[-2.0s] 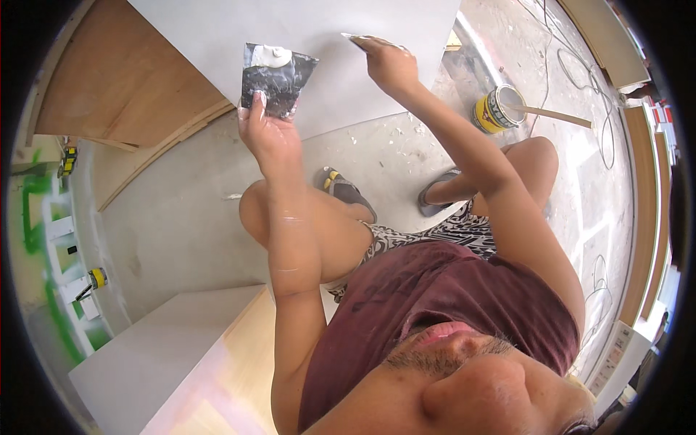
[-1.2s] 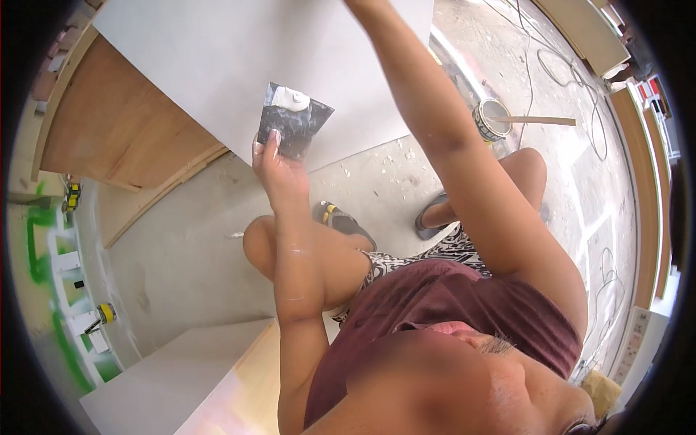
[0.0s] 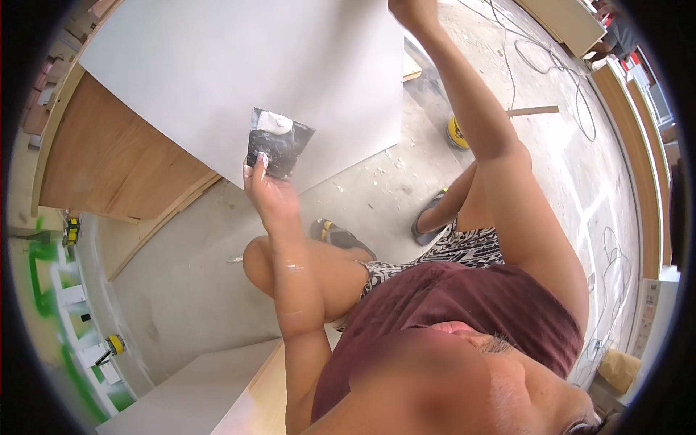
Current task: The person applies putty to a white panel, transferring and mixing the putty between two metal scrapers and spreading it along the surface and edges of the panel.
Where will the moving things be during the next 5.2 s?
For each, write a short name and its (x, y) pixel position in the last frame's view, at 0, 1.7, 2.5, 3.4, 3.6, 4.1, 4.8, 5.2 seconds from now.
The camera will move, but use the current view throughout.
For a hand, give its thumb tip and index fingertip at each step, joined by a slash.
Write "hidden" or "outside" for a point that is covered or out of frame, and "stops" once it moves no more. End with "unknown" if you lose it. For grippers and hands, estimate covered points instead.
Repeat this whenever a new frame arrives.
metal scraper with putty blob: (277, 142) (349, 147) (320, 146) (294, 147) (284, 174) (88, 197) (99, 151) (106, 144)
dark metal scraper: hidden (418, 89) (416, 89) (414, 76) (416, 81) outside hidden hidden
large white panel: (250, 65) (250, 65) (250, 65) (250, 65) (250, 65) (250, 65) (253, 42) (257, 45)
left hand: (262, 154)/(259, 147) (336, 149)/(337, 148) (295, 150)/(299, 145) (286, 151)/(297, 145) (270, 165)/(277, 165) (100, 198)/(100, 185) (104, 152)/(109, 141) (109, 148)/(113, 148)
right hand: outside (433, 81)/(426, 82) (434, 76)/(426, 78) (435, 64)/(420, 63) (431, 70)/(415, 71) outside outside outside

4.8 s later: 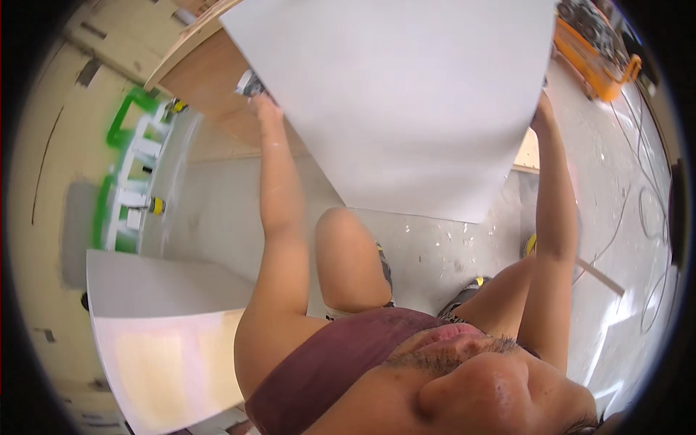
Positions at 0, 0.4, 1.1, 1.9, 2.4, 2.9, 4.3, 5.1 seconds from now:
metal scraper with putty blob: (250, 85) (258, 83) (197, 100) (218, 207) (220, 218) (205, 228) (210, 202) (224, 211)
dark metal scraper: hidden hidden (497, 70) hidden hidden (461, 134) (449, 211) (452, 205)
large white panel: (408, 87) (411, 89) (346, 65) (345, 120) stops
left hand: (254, 89)/(262, 83) (260, 89)/(263, 89) (212, 100)/(214, 98) (217, 217)/(230, 209) (218, 231)/(226, 222) (210, 239)/(219, 227) (213, 218)/(219, 207) (224, 226)/(234, 217)
right hand: (523, 82)/(513, 76) (528, 82)/(517, 79) (493, 66)/(482, 66) outside outside (468, 122)/(469, 130) (451, 217)/(451, 218) (479, 188)/(473, 171)

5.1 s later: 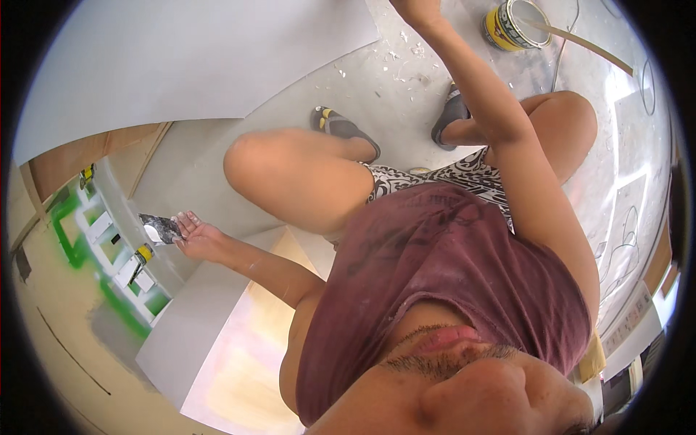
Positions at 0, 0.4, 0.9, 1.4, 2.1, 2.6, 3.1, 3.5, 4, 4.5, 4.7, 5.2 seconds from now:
metal scraper with putty blob: (161, 229) (165, 244) (166, 231) (168, 223) outside (84, 158) (140, 134) (143, 160) (158, 168) (157, 162) (163, 159) (162, 150)
dark metal scraper: (374, 21) (373, 14) outside outside hidden hidden (142, 50) (135, 75) (143, 81) (136, 75) (140, 75) (137, 57)
paint can used as a seat: (419, 171) (419, 171) (419, 171) (419, 171) (419, 171) (419, 171) (419, 171) (419, 171) (404, 182) (412, 163) (430, 148) hidden
left hand: (173, 240)/(174, 222) (177, 253)/(175, 235) (177, 244)/(177, 224) (177, 239)/(178, 220) (181, 3)/outside (113, 176)/(128, 155) (149, 292)/(167, 257) (318, 259)/(329, 250) (351, 234)/(361, 226) (355, 227)/(365, 219) (353, 226)/(363, 218) (338, 234)/(348, 225)
right hand: outside (389, 17)/(373, 6) outside outside unknown

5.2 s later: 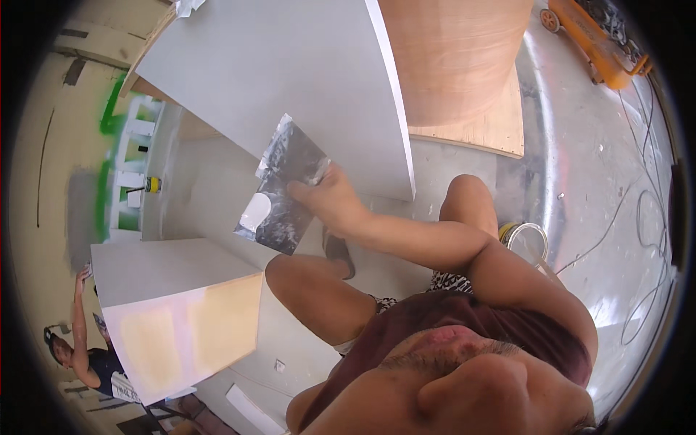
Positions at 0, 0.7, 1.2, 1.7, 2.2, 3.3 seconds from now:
metal scraper with putty blob: (273, 216) (291, 233) (363, 237) (360, 230) (361, 231) (354, 220)
dark metal scraper: (294, 153) (347, 169) (452, 208) (450, 208) (448, 206) (440, 230)
left hand: (303, 308)/(313, 307) (219, 266)/(233, 260) (284, 214)/(298, 213) (293, 232)/(305, 243) (329, 259)/(343, 229) (319, 243)/(318, 220)
right hand: (289, 184)/(287, 169) (324, 209)/(331, 187) (420, 233)/(444, 204) (413, 228)/(434, 202) (409, 229)/(432, 199) (435, 248)/(434, 231)

